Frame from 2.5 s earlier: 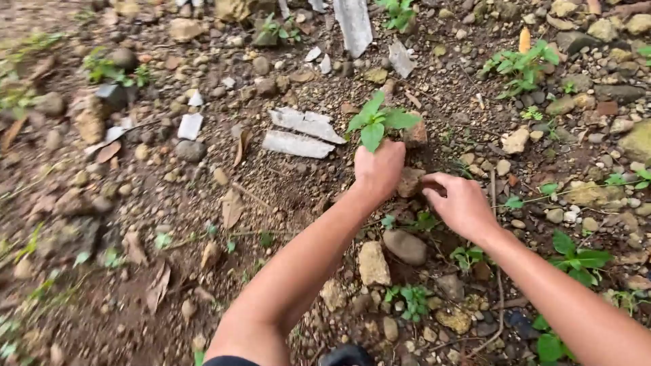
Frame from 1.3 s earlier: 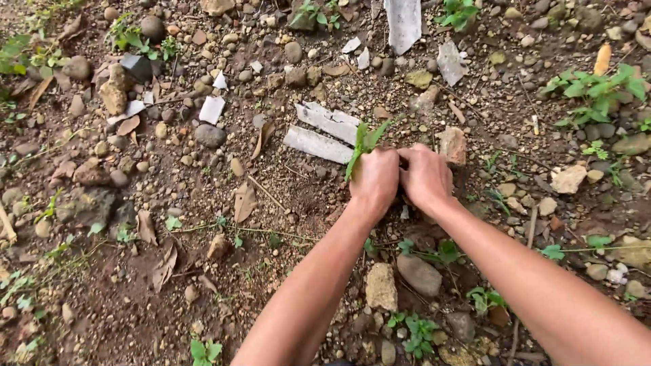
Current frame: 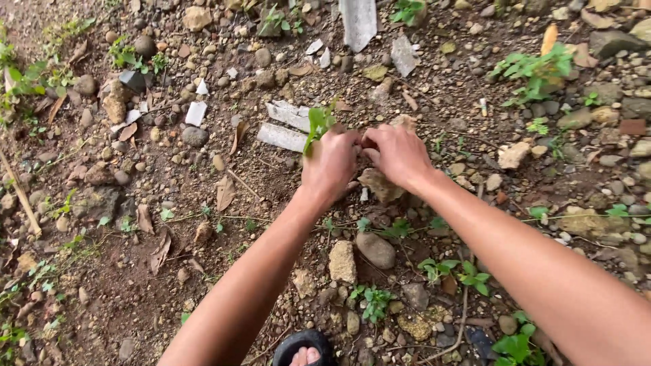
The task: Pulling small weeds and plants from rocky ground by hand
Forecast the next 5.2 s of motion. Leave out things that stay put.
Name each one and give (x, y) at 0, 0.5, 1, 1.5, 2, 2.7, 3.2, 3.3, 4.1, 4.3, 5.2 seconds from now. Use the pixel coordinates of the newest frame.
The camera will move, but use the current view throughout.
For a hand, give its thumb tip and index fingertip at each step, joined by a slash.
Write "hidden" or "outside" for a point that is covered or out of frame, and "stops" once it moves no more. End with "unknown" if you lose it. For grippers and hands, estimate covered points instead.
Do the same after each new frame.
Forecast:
broad-leaved weed: (317, 125) (394, 111) (386, 136) stops
bushy small-leaved weed: (534, 73) (534, 73) (534, 73) (534, 73) (563, 77) (543, 74) (559, 82) (562, 83) (591, 98) stops
thin creeping vine: (537, 215) (537, 215) (537, 215) (537, 215) (537, 215) (537, 215) (537, 215) (537, 215) (537, 215) (537, 215) (614, 175)
left hand: (354, 154)/(359, 151) (404, 144)/(416, 135) (447, 154)/(449, 147) (465, 135)/(473, 134) (518, 112)/(523, 111) (512, 109)/(530, 105) (542, 121)/(549, 118) (561, 130)/(562, 129) (582, 151)/(570, 150) (624, 221)/(625, 209) (619, 178)/(611, 182)
right hand: (369, 155)/(369, 146) (427, 153)/(420, 147) (482, 137)/(476, 127) (510, 108)/(496, 97) (533, 107)/(531, 102) (537, 110)/(537, 116) (559, 126)/(552, 133) (573, 135)/(566, 138) outside outside outside/(649, 209)

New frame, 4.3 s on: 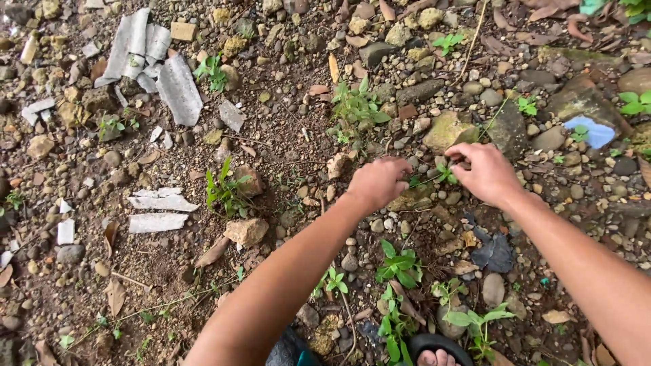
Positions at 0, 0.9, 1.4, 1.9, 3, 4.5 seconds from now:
thin creeping vine: (415, 184) (398, 156) hidden hidden hidden hidden
small bright green seedling: (636, 103) (636, 103) (636, 103) (636, 103) (625, 127) (648, 98)
left hand: (406, 191)/(408, 180) (389, 160)/(391, 164) (417, 120)/(423, 122) (551, 120)/(547, 119) (635, 114)/(646, 98) outside
right hand: (453, 174)/(446, 160) (419, 174)/(417, 175) (397, 156)/(391, 153) (595, 106)/(576, 114) (634, 131)/(638, 120) outside

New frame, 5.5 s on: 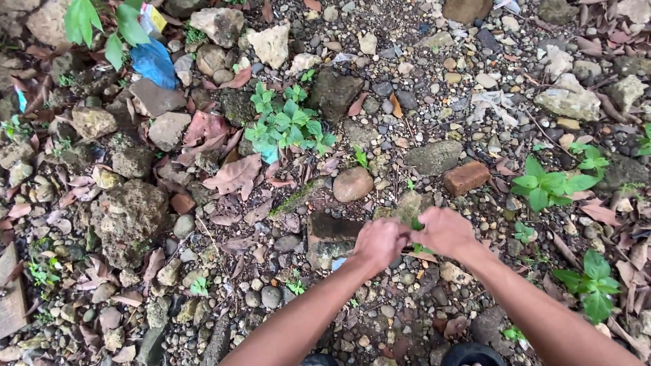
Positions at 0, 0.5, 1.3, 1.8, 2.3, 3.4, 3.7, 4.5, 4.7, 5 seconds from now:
pale-leaved seedling: (417, 225) (421, 190) (436, 170) stops
small leafy seedling: (420, 248) (431, 249) hidden hidden (477, 232) stops
weed with pointed leaves: (547, 185) (547, 185) (547, 185) (547, 185) (547, 185) (527, 208) (517, 209) (556, 198) (568, 195) (587, 189)
dark green leafy weed: (592, 285) (592, 285) (592, 285) (592, 285) (592, 285) (592, 285) (592, 285) (592, 285) (592, 285) (573, 283)
left hand: (404, 244)/(408, 245) (413, 225)/(415, 215) (432, 252)/(437, 250) (446, 234)/(452, 234) (450, 212)/(457, 205) (520, 206)/(523, 200) (506, 208)/(510, 205) (522, 218)/(527, 222) (526, 218)/(526, 218) (566, 192)/(590, 162)
right hand: (409, 235)/(424, 238) (428, 246)/(436, 240) (445, 258)/(451, 258) (452, 235)/(450, 237) (497, 198)/(494, 190) (524, 210)/(533, 205) (522, 210)/(522, 209) (535, 217)/(532, 221) (548, 217)/(547, 215) (609, 223)/(631, 204)

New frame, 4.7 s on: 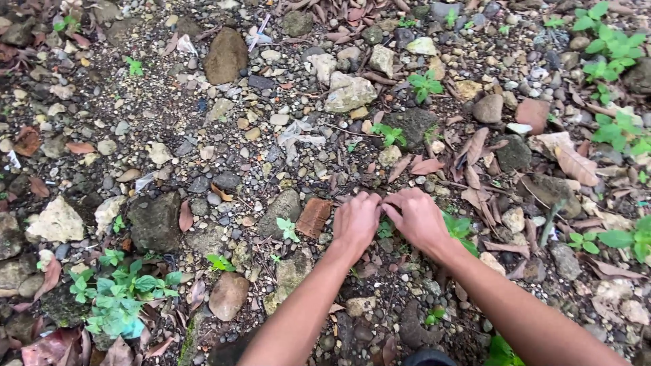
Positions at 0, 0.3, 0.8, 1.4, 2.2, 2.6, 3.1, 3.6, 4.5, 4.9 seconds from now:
dark green leafy weed: (459, 231) (450, 234) (437, 238) (444, 261) (426, 234) (401, 211) (428, 221) stops
bushy round-leaved weed: (122, 293) (122, 293) (122, 293) (122, 293) (122, 293) (122, 293) (122, 293) (122, 293) (117, 283) (109, 291)
left hand: (380, 214)/(381, 211) (374, 196)/(373, 161) (423, 245)/(422, 241) (433, 248)/(437, 241) (426, 243)/(438, 230) (394, 210)/(402, 195) (318, 246)/(318, 235) (210, 296)/(213, 283) (165, 298)/(173, 289) (154, 300)/(165, 294)
right hand: (387, 209)/(387, 205) (420, 194)/(422, 171) (441, 248)/(444, 230) (445, 241)/(452, 245) (438, 235)/(447, 236) (405, 206)/(411, 195) (322, 233)/(325, 228) (274, 281)/(266, 272) (207, 290)/(208, 285) (176, 279)/(165, 275)

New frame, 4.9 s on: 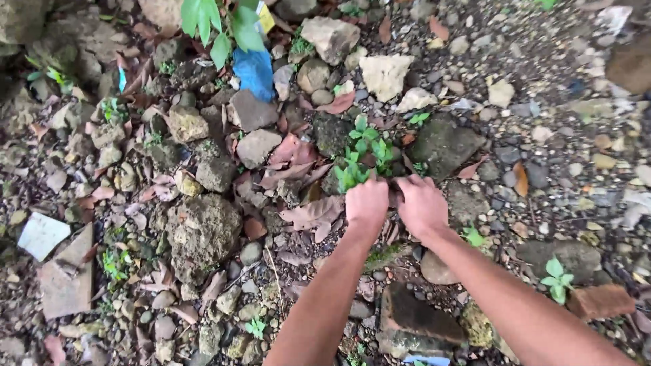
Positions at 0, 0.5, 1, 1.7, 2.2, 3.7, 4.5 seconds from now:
bushy round-leaved weed: (364, 158) (366, 152) (365, 165) (358, 181) (360, 193) (428, 205) hidden
left hand: (377, 195)/(381, 198) (385, 191)/(380, 187) (395, 201)/(387, 197) (395, 222)/(383, 214) (387, 228)/(385, 218) outside outside
right hand: (401, 197)/(395, 185) (396, 190)/(393, 184) (404, 194)/(403, 197) (407, 211)/(405, 218) (415, 224)/(412, 212) outside outside

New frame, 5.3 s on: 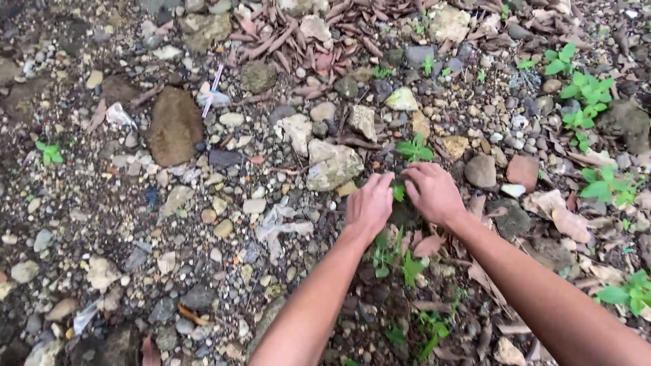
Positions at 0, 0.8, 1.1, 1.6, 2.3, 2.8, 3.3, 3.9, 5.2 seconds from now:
small green rosette weed: (414, 149) hidden hidden (412, 209) hidden hidden hidden hidden hidden
small broad-leaved weed: (607, 186) (607, 186) (607, 186) (607, 186) (607, 186) (607, 186) (607, 186) (634, 185) outside
left hand: (388, 190)/(393, 177) (404, 165)/(413, 162) (405, 166)/(417, 170) (414, 192)/(413, 193) (465, 214)/(473, 219) (523, 208)/(518, 199) (583, 187)/(581, 190) (572, 182)/(576, 181) (583, 192)/(593, 193)
right hand: (407, 181)/(403, 173) (417, 165)/(418, 167) (416, 175)/(419, 177) (418, 190)/(425, 192) (520, 227)/(515, 225) (554, 231)/(549, 218) (562, 216)/(565, 207) (575, 190)/(578, 183) (585, 205)/(588, 211)

